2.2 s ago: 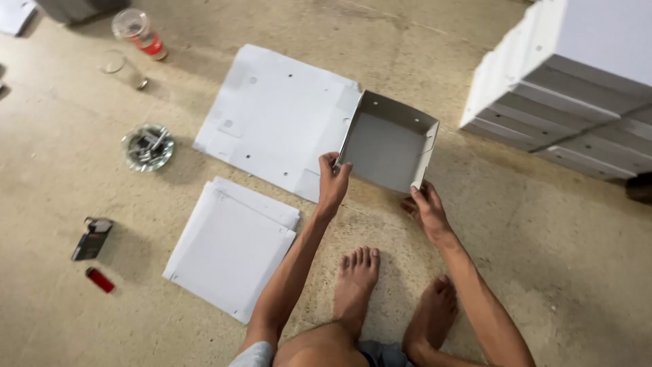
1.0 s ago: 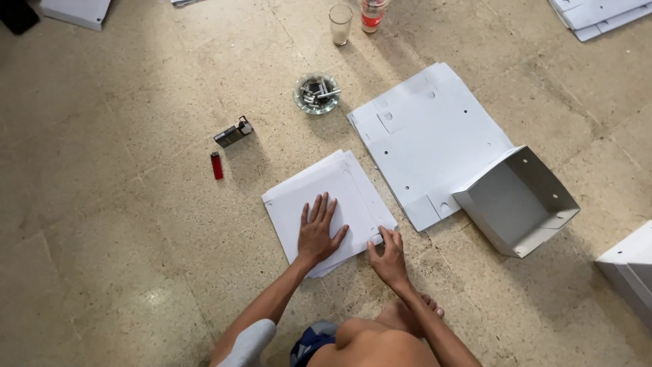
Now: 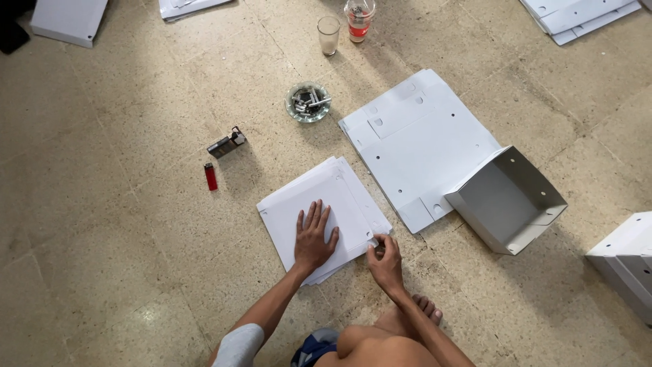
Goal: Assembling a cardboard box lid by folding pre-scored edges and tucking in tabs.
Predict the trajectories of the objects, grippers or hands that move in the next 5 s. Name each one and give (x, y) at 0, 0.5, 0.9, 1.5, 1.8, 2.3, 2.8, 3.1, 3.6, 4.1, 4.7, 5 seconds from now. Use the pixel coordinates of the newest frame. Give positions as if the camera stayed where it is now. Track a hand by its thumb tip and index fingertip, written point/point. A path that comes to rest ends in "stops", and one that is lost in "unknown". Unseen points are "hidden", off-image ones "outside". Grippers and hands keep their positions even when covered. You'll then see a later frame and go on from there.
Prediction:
grey and white cardboard lid: (313, 224) (313, 224) (313, 224) (313, 224) (308, 222) (309, 221) (305, 217) (266, 174) (409, 217) (497, 280) (543, 317) (547, 333)
left hand: (336, 229)/(329, 207) (332, 228)/(333, 208) (371, 250)/(373, 232) (371, 249)/(368, 233) (371, 246)/(372, 233) (354, 245)/(366, 220) (338, 223)/(342, 204) (266, 162)/(263, 156) (369, 181)/(375, 180) (499, 217)/(495, 220) (542, 246)/(552, 246) (529, 254)/(545, 242)
right hand: (370, 246)/(373, 238) (368, 250)/(370, 235) (394, 266)/(395, 252) (394, 267)/(395, 254) (394, 267)/(396, 254) (396, 267)/(396, 253) (397, 265)/(397, 254) (398, 268)/(399, 254) (508, 262)/(502, 233) (577, 312)/(574, 294) (648, 366)/outside outside

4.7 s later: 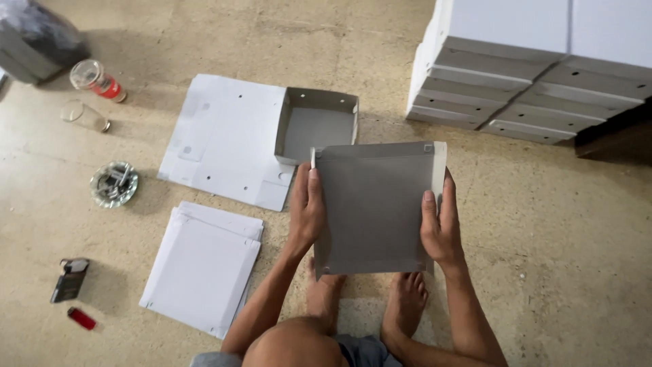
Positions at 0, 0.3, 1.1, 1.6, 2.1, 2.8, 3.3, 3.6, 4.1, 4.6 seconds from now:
grey and white cardboard lid: (377, 209) (392, 217) (406, 230) (417, 228) (413, 217) (404, 208) (399, 209) stops
left hand: (309, 172)/(325, 162) (316, 181)/(319, 164) (356, 174)/(349, 157) (376, 157)/(381, 165) (383, 166)/(389, 162) (367, 162)/(370, 161) (366, 160)/(369, 158) (365, 167)/(368, 166) (362, 173)/(365, 174) (378, 152)/(380, 148)
right hand: (426, 193)/(438, 162) (452, 193)/(458, 162) (468, 182)/(467, 177) (476, 184)/(474, 178) (464, 182)/(460, 174) (455, 179)/(452, 178) (452, 187)/(450, 186) (450, 189)/(449, 190) (441, 192)/(445, 194) (442, 187)/(443, 168)

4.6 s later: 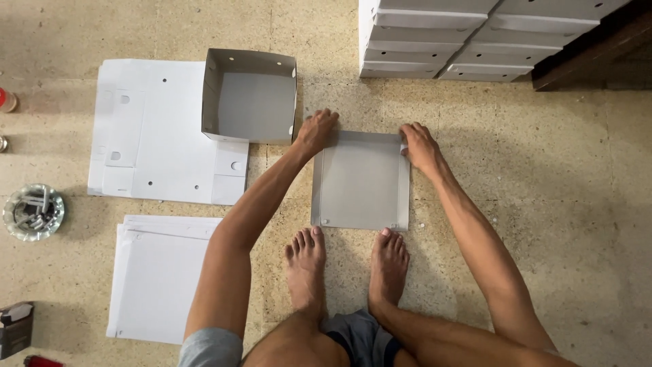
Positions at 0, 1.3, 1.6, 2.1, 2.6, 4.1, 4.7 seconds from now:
left hand: (331, 126)/(333, 121) (358, 173)/(367, 151) (359, 172)/(353, 149) (359, 173)/(349, 149) (359, 173)/(349, 148) (325, 142)/(328, 142) (339, 141)/(341, 141)
right hand: (403, 153)/(401, 133) (372, 178)/(369, 153) (363, 171)/(374, 150) (365, 173)/(380, 150) unknown

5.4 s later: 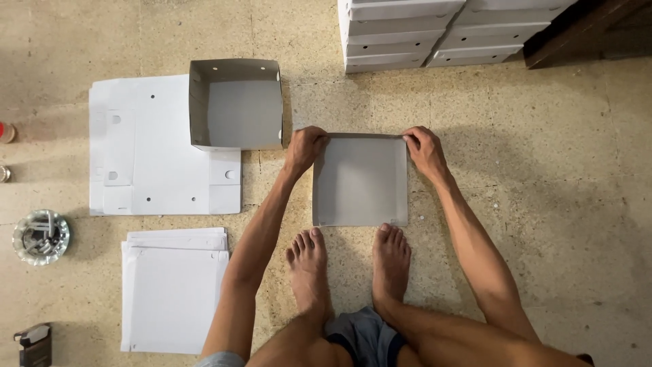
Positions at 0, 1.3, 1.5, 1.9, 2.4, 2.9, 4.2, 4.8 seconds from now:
grey and white cardboard lid: (360, 180) (344, 171) (350, 171) (348, 150) (335, 157) (332, 157) (329, 152) (330, 161)
left hand: (323, 140)/(329, 138) (373, 121)/(375, 121) (378, 143)/(383, 136) (377, 205)/(376, 197) (375, 202)/(372, 199) (370, 197)/(368, 199) (367, 196)/(369, 195) (361, 210)/(365, 208)
right hand: (407, 136)/(403, 136) (400, 182)/(402, 180) (404, 189)/(408, 186) (381, 195)/(387, 194) (378, 189)/(377, 196) (379, 193)/(374, 197) (368, 195)/(366, 194) (366, 202)/(373, 207)

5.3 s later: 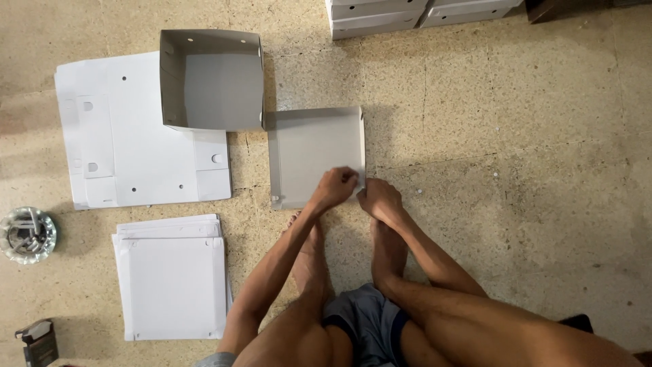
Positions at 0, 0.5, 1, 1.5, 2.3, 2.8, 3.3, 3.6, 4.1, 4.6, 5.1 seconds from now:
left hand: (354, 181)/(358, 177) (360, 116)/(353, 116) (353, 124)/(354, 122) (354, 133)/(357, 127) (354, 134)/(356, 130) stops
right hand: (363, 194)/(367, 197) (365, 196)/(371, 200) (362, 127)/(364, 128) (364, 125)/(361, 131) (364, 123)/(361, 137) (364, 124)/(363, 137) (363, 128)/(359, 137) (365, 125)/(359, 137) (365, 126)/(358, 137) (365, 128)/(361, 147) (364, 130)/(356, 139)

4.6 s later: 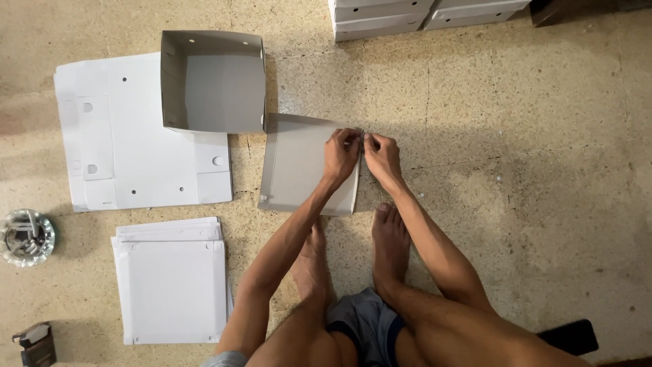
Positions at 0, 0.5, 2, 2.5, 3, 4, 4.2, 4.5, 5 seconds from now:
grey and white cardboard lid: (310, 165) (309, 162) (347, 141) (346, 149) (348, 151) (349, 158) stops
left hand: (358, 140)/(360, 136) (360, 142)/(362, 139) (317, 192)/(318, 191) (319, 202)/(319, 201) (305, 129)/(288, 113) (295, 124)/(295, 119) stops
right hand: (370, 134)/(366, 154) (368, 136)/(360, 144) (390, 185)/(389, 184) (390, 191)/(392, 191) (399, 139)/(406, 125) (392, 115)/(388, 115) (391, 117)/(389, 117) (389, 120)/(388, 119) (387, 122)/(386, 119)

